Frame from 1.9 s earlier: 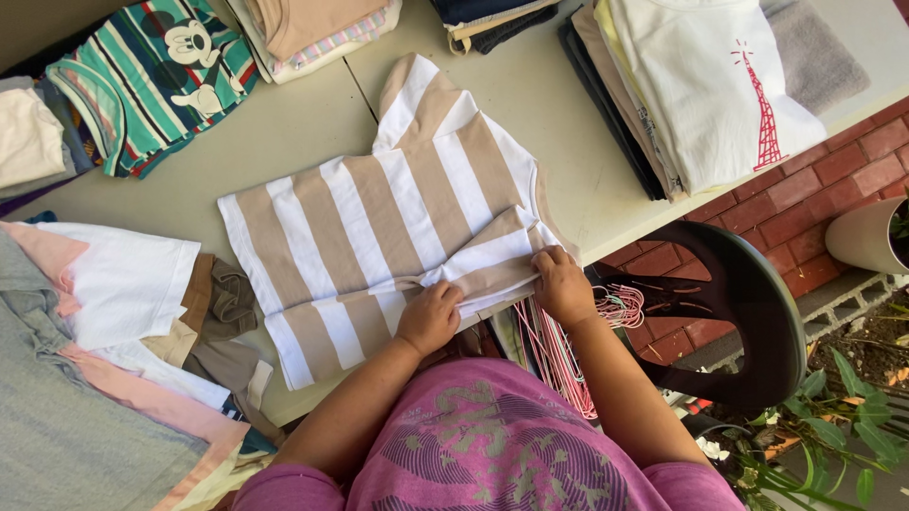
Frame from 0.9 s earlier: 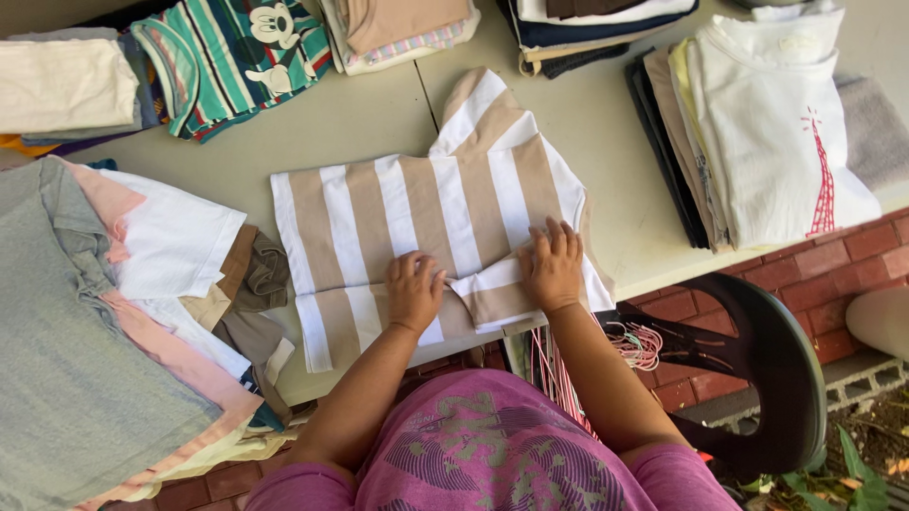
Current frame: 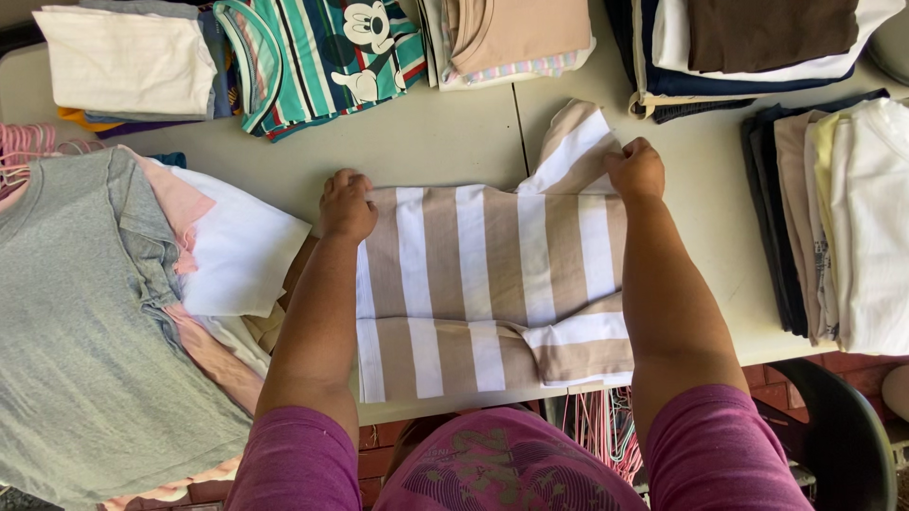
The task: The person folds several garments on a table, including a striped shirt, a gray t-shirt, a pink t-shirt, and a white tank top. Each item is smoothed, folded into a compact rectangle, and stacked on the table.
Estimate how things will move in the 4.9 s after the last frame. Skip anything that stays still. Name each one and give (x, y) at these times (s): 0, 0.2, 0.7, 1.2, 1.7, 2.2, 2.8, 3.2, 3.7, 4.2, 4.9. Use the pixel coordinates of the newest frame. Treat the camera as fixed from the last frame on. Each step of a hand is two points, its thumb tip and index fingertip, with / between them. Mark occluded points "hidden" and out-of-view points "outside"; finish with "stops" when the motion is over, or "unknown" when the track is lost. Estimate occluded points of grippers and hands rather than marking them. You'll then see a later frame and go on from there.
beige and white striped shirt: (497, 277) (501, 274) (496, 325) (499, 347) (483, 316) (478, 308) (465, 300) (496, 344) (501, 331) (520, 330) (500, 316)
left hand: (370, 206)/(368, 191) (363, 213)/(360, 200) (342, 361)/(350, 347) (510, 302)/(521, 297) (551, 328)/(575, 319) (548, 326)/(561, 319) (534, 337)/(535, 325) (541, 324)/(549, 305) (532, 296)/(520, 273) (528, 299)/(514, 267) (458, 310)/(443, 276)
right hand: (610, 159)/(625, 157) (632, 158)/(647, 149) (632, 348)/(627, 335) (630, 309)/(638, 299) (626, 340)/(631, 312) (616, 315)/(625, 296) (623, 309)/(624, 301) (624, 308)/(625, 302) (628, 307)/(633, 303) (630, 302)/(641, 288) (649, 270)/(657, 275)

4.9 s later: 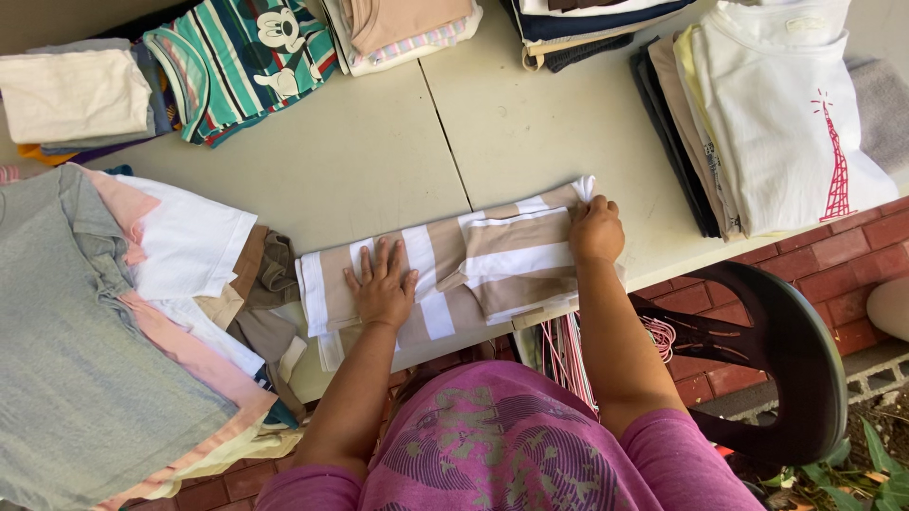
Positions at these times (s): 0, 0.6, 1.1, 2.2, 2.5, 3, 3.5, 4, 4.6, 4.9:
beige and white striped shirt: (454, 270) (445, 285) (422, 295) (475, 275) (483, 275) (477, 273) (487, 272) (484, 269) (516, 289) (509, 247)
left hand: (415, 271)/(398, 244) (330, 323)/(304, 327) (291, 318)/(297, 306) (417, 353)/(406, 315) (408, 340)/(414, 319) (409, 213)/(422, 211) (422, 228)/(413, 213) (464, 287)/(457, 254) (438, 250)/(459, 261) (442, 232)/(459, 229)
right hand: (579, 201)/(589, 205) (514, 247)/(522, 218) (433, 303)/(426, 270) (530, 263)/(529, 251) (537, 266)/(555, 248) (478, 258)/(482, 221) (488, 245)/(510, 213) (489, 269)/(509, 241) (467, 280)/(486, 234) (576, 262)/(601, 214)

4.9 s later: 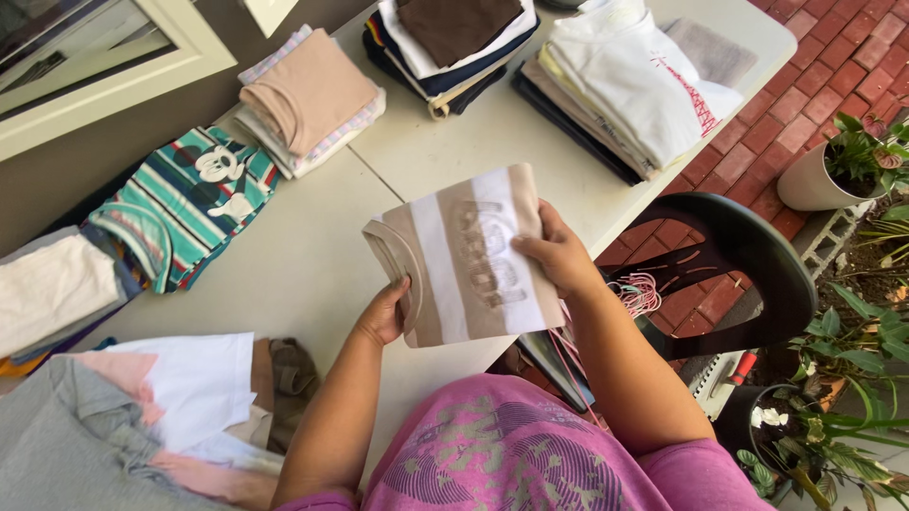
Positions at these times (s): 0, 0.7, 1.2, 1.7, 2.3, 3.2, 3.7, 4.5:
beige and white striped shirt: (463, 258) (668, 56) (670, 48) (650, 58) (663, 64) stops
gray t-shirt: (64, 454) hidden hidden hidden hidden outside outside outside
pink clothes hanger: hidden hidden hidden hidden hidden outside (80, 430) (222, 421)
left hand: (409, 278)/(423, 271) (614, 25)/outside outside (662, 49)/(661, 30) (557, 145)/(550, 107) (238, 471)/(211, 475) (250, 458)/(182, 480) (192, 477)/(145, 489)
right hand: (516, 244)/(519, 202) (715, 89)/(761, 74) (723, 62)/(775, 26) (657, 71)/(669, 54) (563, 111)/(578, 69) (200, 352)/(208, 329) (188, 419)/(181, 417) (220, 425)/(225, 420)

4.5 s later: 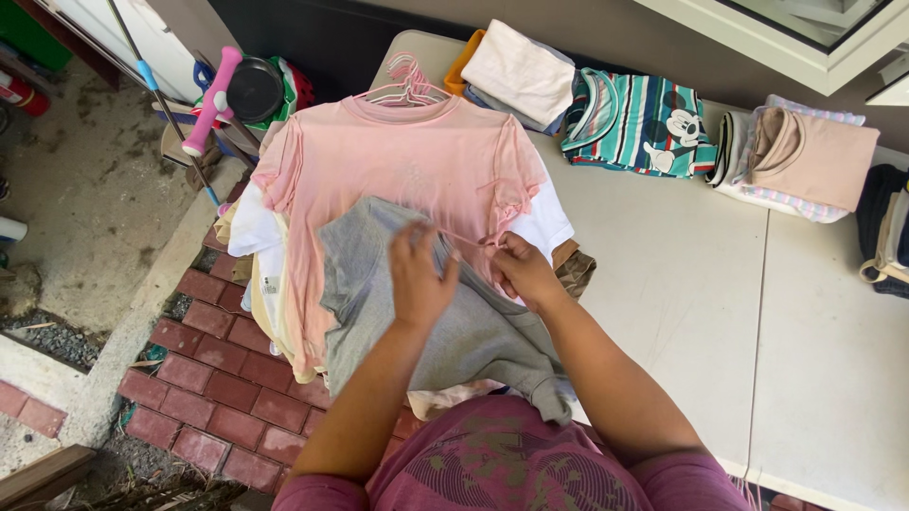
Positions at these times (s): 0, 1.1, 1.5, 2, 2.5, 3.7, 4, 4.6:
gray t-shirt: (433, 324) (689, 348) (704, 367) (734, 362) (710, 349) (662, 328) (655, 342) (696, 347)
pink clothes hanger: (472, 243) (808, 401) outside outside outside hidden hidden hidden
left hand: (457, 253)/(438, 225) (783, 228)/(797, 224) (813, 293)/(828, 292) outside outside (525, 313)/(521, 301) (514, 302)/(510, 288) (566, 283)/(559, 278)
right hand: (487, 247)/(484, 247) (809, 417)/(782, 420) outside outside outside (745, 378)/(745, 375) (588, 324)/(584, 322) (629, 328)/(649, 312)

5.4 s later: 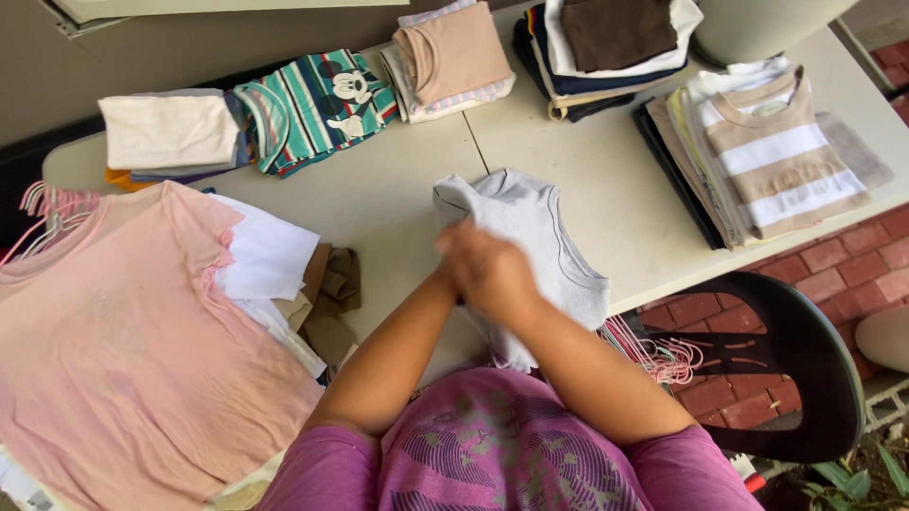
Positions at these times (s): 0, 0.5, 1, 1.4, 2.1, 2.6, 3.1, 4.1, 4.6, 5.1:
gray t-shirt: (525, 248) (523, 252) (472, 236) (412, 195) (422, 266) (448, 288) (477, 296) (483, 266) (468, 246) (465, 237)
left hand: (502, 226)/(502, 221) (507, 250)/(518, 236) (491, 148)/(500, 127) (470, 172)/(480, 154) (316, 212)/(323, 195) (431, 246)/(445, 231) (429, 250)/(443, 235) (413, 267)/(436, 261) (308, 204)/(298, 196) (395, 202)/(400, 175)
right hand: (453, 254)/(450, 241) (505, 216)/(512, 213) (502, 272)/(493, 267) (398, 353)/(403, 351) (466, 185)/(442, 195) (473, 208)/(449, 214) (481, 251)/(460, 249) (534, 207)/(514, 209) (622, 167)/(590, 159) (629, 188)/(607, 180)

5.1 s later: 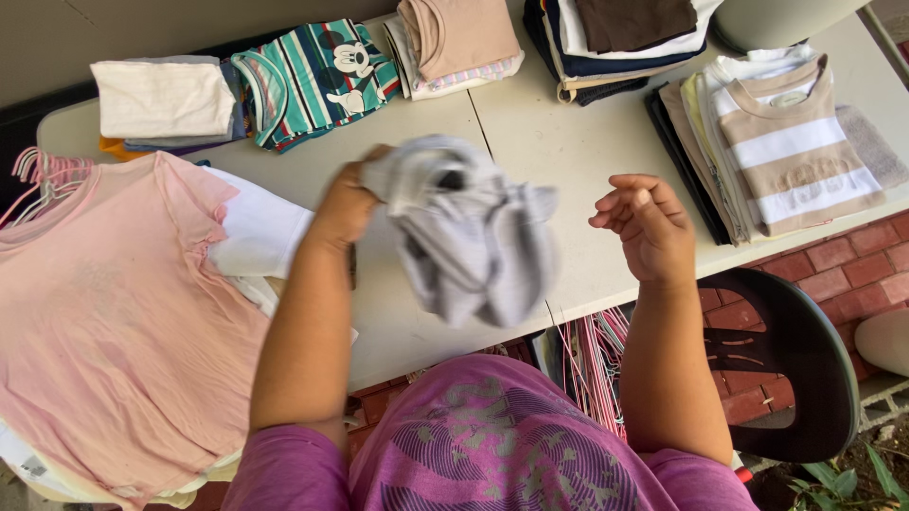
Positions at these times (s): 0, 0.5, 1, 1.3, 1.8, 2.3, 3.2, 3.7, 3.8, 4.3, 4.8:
gray t-shirt: (466, 230) (414, 250) (445, 223) (432, 228) (410, 243) (408, 245) (450, 170) (565, 222) (580, 214) (542, 220) (488, 246)
left hand: (396, 190)/(404, 162) (394, 239)/(381, 232) (340, 190)/(323, 179) (248, 194)/(236, 189) (311, 263)/(306, 260) (313, 270)/(310, 266) (88, 94)/(94, 87) (320, 42)/(325, 31) (344, 18)/(346, 4) (360, 147)/(356, 131) (367, 227)/(347, 232)
right hand: (638, 190)/(616, 181) (526, 280)/(512, 243) (563, 203)/(563, 199) (575, 164)/(578, 177) (493, 270)/(481, 261) (447, 266)/(442, 264) (864, 148)/(853, 139) (896, 218)/(895, 206) outside/(901, 211) (559, 402)/(561, 388) (524, 300)/(518, 294)

